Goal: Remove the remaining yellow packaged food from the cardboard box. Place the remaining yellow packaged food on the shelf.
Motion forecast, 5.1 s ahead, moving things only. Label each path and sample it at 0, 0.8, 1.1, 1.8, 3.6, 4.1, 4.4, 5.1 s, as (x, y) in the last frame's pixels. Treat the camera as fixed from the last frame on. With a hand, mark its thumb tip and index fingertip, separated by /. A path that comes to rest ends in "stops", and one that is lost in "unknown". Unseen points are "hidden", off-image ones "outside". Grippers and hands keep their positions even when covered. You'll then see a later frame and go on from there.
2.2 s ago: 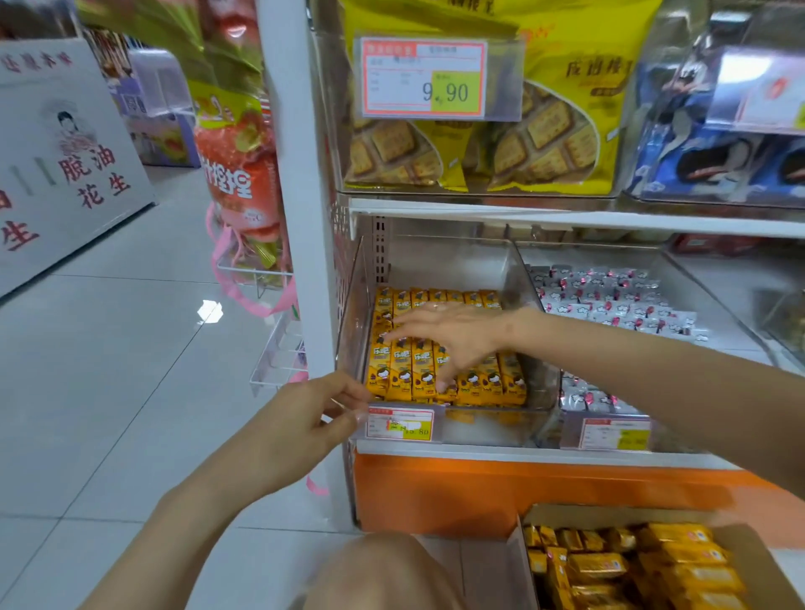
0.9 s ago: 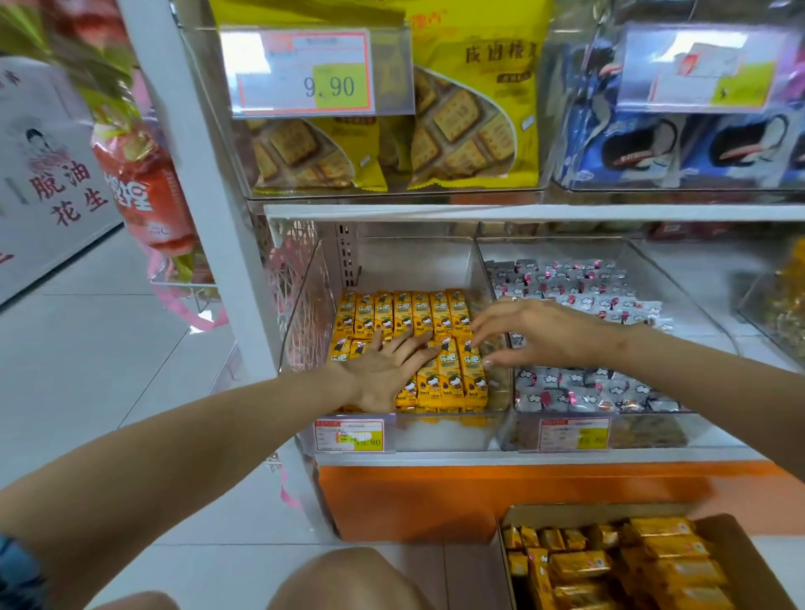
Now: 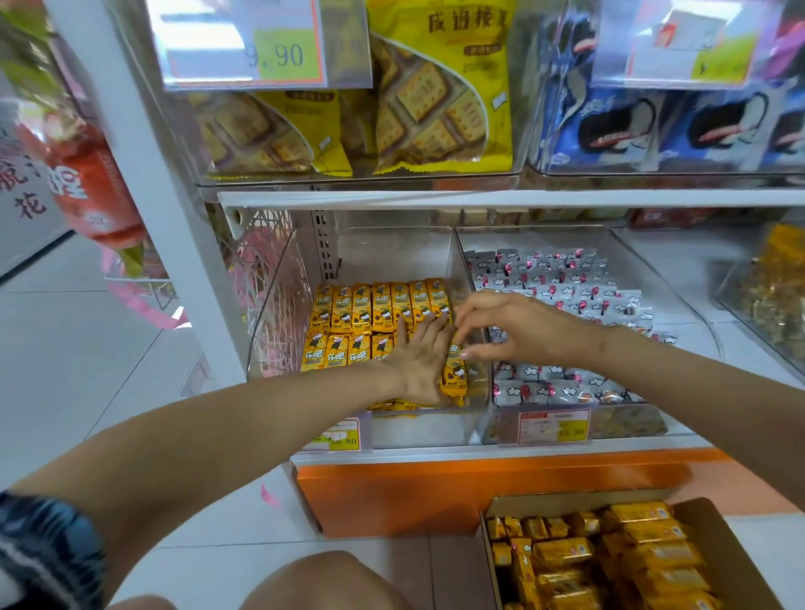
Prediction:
left hand: (459, 402)/(454, 321) (380, 395)/(394, 342) (366, 405)/(351, 422) (356, 423)/(369, 427) (609, 603)/(616, 562) (607, 600)/(605, 567) (602, 596)/(600, 570) outside/(644, 564)
right hand: (460, 358)/(455, 346) (451, 349)/(432, 332) (411, 405)/(406, 421) (416, 421)/(409, 421) outside/(670, 547) (664, 569)/(648, 506) (665, 573)/(650, 514) (703, 573)/(703, 518)

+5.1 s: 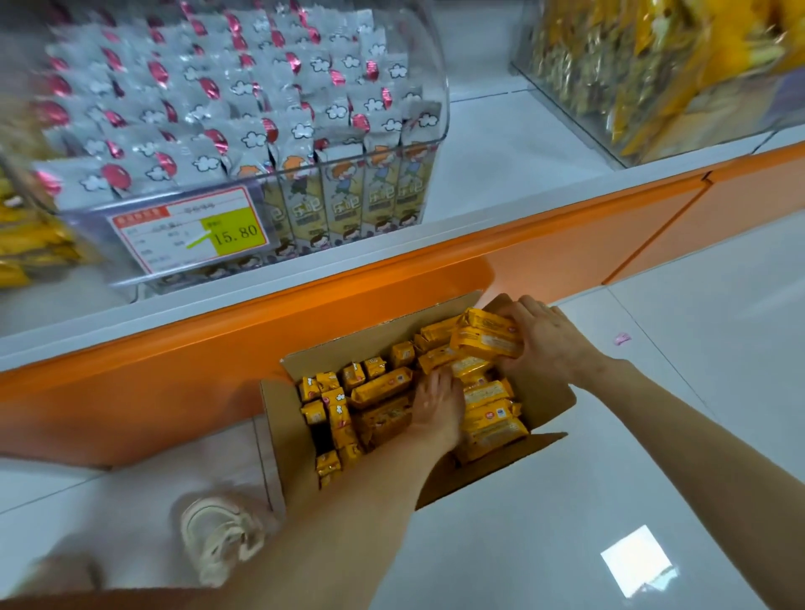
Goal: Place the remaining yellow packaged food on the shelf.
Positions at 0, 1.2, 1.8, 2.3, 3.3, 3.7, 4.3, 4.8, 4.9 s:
yellow snack pack: (488, 342) hidden hidden outside hidden hidden hidden outside outside
yellow snack pack: (491, 322) hidden hidden outside outside outside outside outside outside
yellow snack pack: hidden outside (3, 142) (9, 161) stops
left hand: (461, 426)/(454, 371) outside outside outside outside outside outside outside outside
right hand: (491, 362)/(494, 312) (5, 213)/outside outside outside outside outside outside outside outside

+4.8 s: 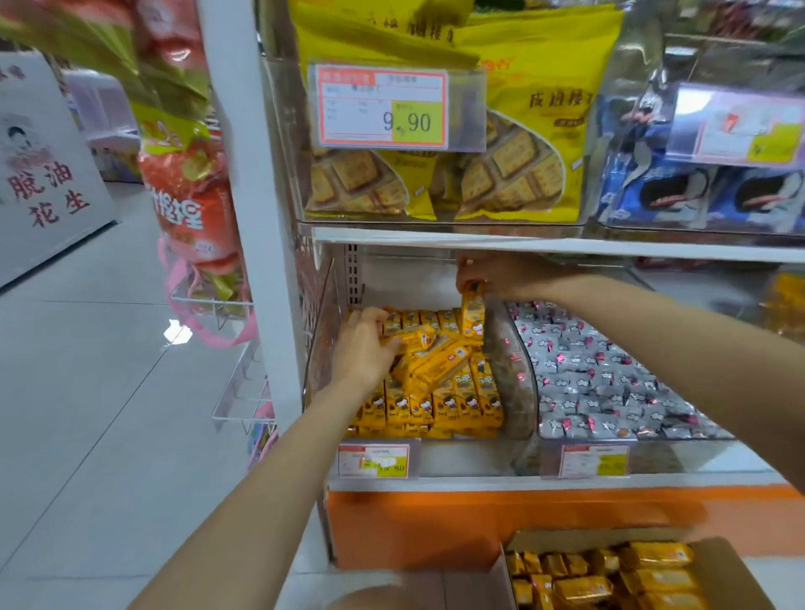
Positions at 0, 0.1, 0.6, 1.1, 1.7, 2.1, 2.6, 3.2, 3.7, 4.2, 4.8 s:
yellow snack pack: (473, 314) (472, 316) (478, 329) (477, 331) (485, 325) stops
yellow snack pack: (413, 340) (409, 339) (401, 326) (404, 320) (416, 331) (398, 355) (392, 352) (456, 309) (456, 317) (456, 325) (456, 325)
yellow snack pack: (440, 363) (440, 363) (440, 363) (440, 363) (440, 363) (440, 361) (463, 334) (516, 336) (516, 334) (507, 329) (481, 337)
yellow snack pack: (425, 355) (425, 355) (425, 355) (425, 355) (425, 355) (425, 355) (425, 355) hidden hidden (427, 366) (409, 359)
left hand: (399, 334)/(385, 312) (393, 345)/(382, 312) (396, 336)/(381, 317) (401, 332)/(390, 314) (388, 318)/(385, 336) (385, 347)/(375, 370) (386, 366)/(376, 363) (465, 338)/(429, 317) (460, 333)/(410, 320) (429, 393)/(391, 344) (410, 359)/(401, 350)
right hand: (474, 296)/(460, 296) (468, 294)/(456, 294) (475, 319)/(454, 323) (474, 337)/(451, 318) (481, 342)/(449, 312) (460, 363)/(436, 344) (484, 335)/(468, 318) (537, 338)/(526, 318) (538, 342)/(527, 319) (525, 343)/(520, 321) (473, 318)/(470, 296)

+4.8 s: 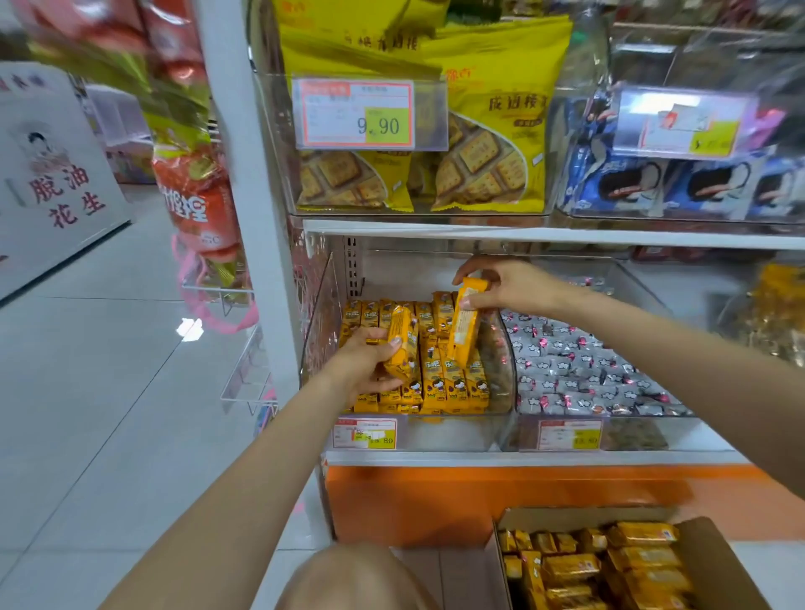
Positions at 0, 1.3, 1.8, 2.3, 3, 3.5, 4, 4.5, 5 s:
yellow snack pack: (465, 322) (453, 335) (460, 341) (473, 331) (407, 319) stops
yellow snack pack: (399, 342) (395, 347) (394, 343) (425, 310) stops
left hand: (400, 343)/(393, 335) (417, 359)/(381, 347) (394, 352)/(372, 344) (438, 308)/(413, 324) (378, 341)/(373, 336) (411, 339)/(392, 310) (396, 395)/(387, 331) (375, 405)/(379, 344) (529, 497)/(533, 450)
right hand: (457, 304)/(455, 283) (465, 340)/(445, 324) (467, 344)/(450, 322) (492, 313)/(464, 309) (420, 292)/(395, 305) (464, 322)/(458, 293) (466, 335)/(458, 289) (470, 329)/(469, 302) (608, 496)/(590, 465)

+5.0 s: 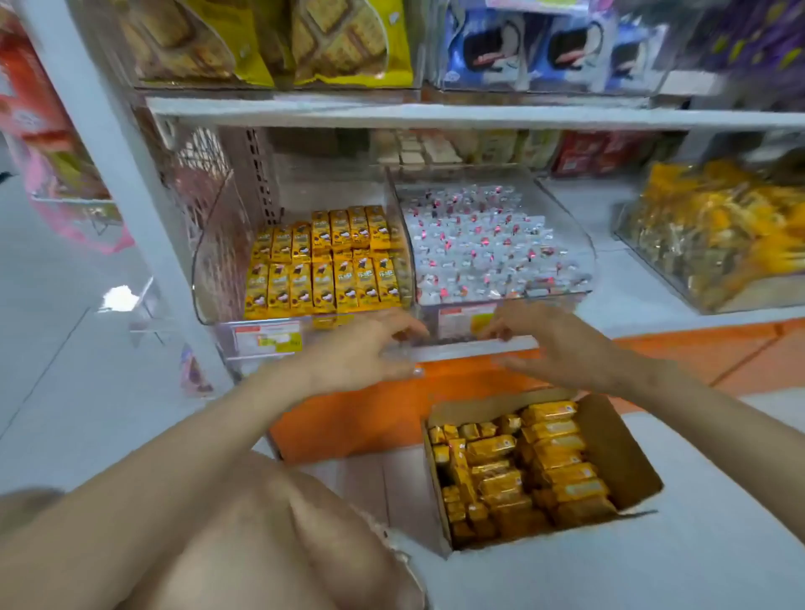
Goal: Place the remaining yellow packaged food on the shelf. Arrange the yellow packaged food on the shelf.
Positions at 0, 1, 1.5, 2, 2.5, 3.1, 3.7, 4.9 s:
yellow snack pack: hidden (552, 434) (552, 434) (552, 438) (548, 435) (532, 443) (536, 445) (557, 383)
yellow snack pack: hidden hidden hidden (557, 461) (559, 467) (552, 472) (552, 470) (599, 435)
left hand: (421, 369)/(427, 331) (466, 459)/(471, 446) (455, 460)/(463, 448) (447, 454)/(473, 439) (453, 447)/(470, 441) (463, 453)/(469, 449) (457, 461)/(466, 458) (463, 364)/(465, 368)
right hand: (491, 360)/(478, 338) (556, 443)/(551, 401) (566, 465)/(555, 419) (567, 470)/(557, 425) (567, 474)/(553, 442) (559, 478)/(554, 436) (559, 478)/(547, 439) (605, 455)/(595, 385)

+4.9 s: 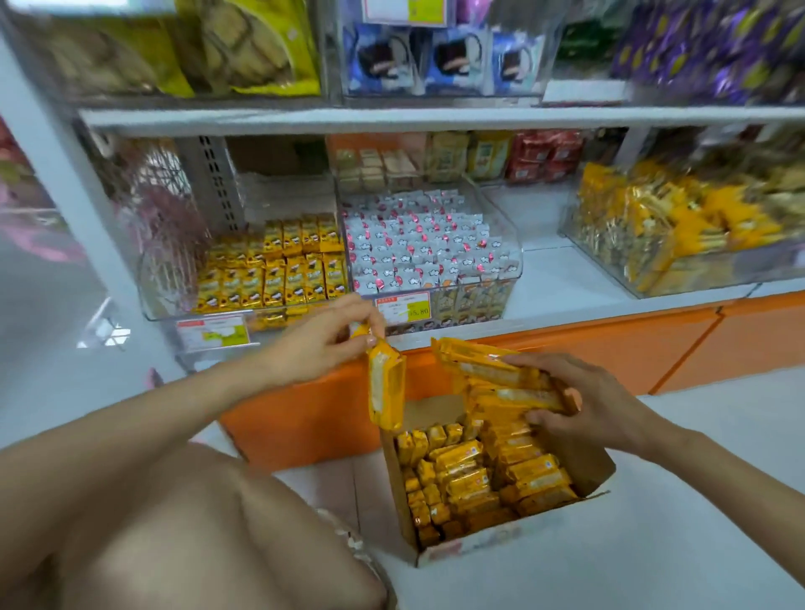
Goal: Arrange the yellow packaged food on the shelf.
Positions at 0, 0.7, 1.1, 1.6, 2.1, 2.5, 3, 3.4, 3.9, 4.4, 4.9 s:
yellow snack pack: (478, 356) (376, 253) (317, 205) (238, 224) (227, 242) (230, 257) (225, 252) (231, 233) (248, 221) (244, 216) (240, 211)
yellow snack pack: (501, 377) (391, 275) (330, 221) (254, 228) (285, 219) (281, 230) (278, 226) (278, 226) (278, 226) (239, 217) (231, 234)
yellow snack pack: (516, 400) (428, 311) (362, 253) (282, 246) (308, 230) (304, 238) (294, 232) (295, 230) (296, 229) (298, 230) (302, 240)
pair of yellow snack packs: (385, 384) (289, 246) (293, 260) (295, 268) (296, 275) stops
left hand: (382, 339)/(385, 342) (248, 226)/(246, 222) (255, 220)/(253, 228) (241, 255)/(215, 217) (224, 257)/(202, 240) (231, 273)/(207, 259) (223, 275)/(204, 260) (239, 243)/(222, 233) (251, 219)/(247, 224) (239, 228)/(229, 213) (232, 249)/(217, 229)
right hand: (524, 419)/(508, 354) (442, 327)/(416, 253) (379, 265)/(350, 203) (291, 249)/(257, 211) (324, 231)/(293, 205) (308, 247)/(284, 220) (326, 238)/(305, 225) (322, 234)/(309, 228) (323, 231)/(307, 230) (323, 236)/(307, 228) (304, 248)/(291, 228)

